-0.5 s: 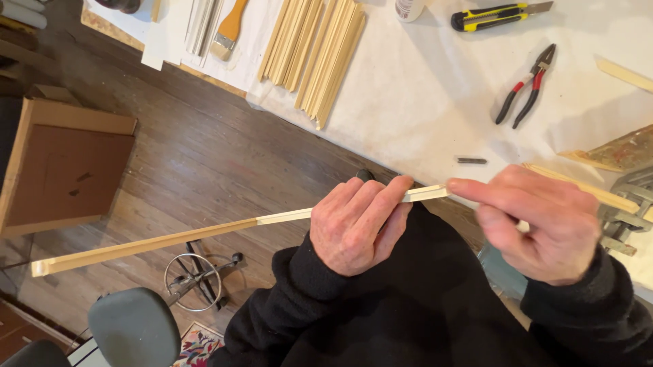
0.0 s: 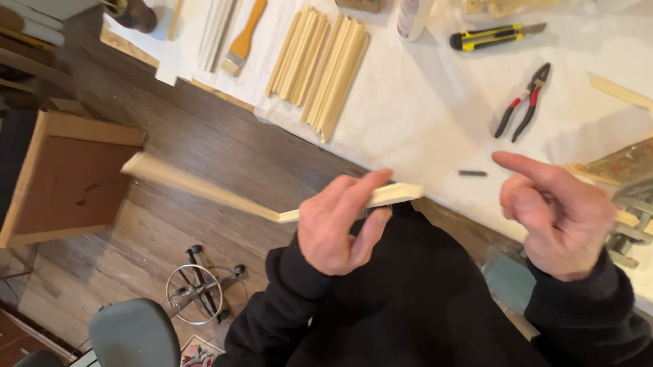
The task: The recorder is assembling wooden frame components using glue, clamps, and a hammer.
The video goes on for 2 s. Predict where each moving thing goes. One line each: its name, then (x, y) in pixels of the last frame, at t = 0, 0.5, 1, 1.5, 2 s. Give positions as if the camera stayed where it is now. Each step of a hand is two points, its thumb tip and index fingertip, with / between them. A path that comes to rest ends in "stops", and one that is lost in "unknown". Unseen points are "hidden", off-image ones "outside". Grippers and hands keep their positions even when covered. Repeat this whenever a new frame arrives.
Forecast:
L-shaped wooden frame piece: (267, 213) (328, 223) (303, 205) (287, 220) (286, 218)
left hand: (380, 202)/(381, 170) (174, 204)/(231, 176) (392, 201)/(407, 162) (382, 215)/(415, 179) (384, 212)/(417, 177)
right hand: (525, 182)/(508, 156) (440, 153)/(443, 108) (409, 191)/(442, 128) (497, 193)/(495, 175) (498, 199)/(481, 186)

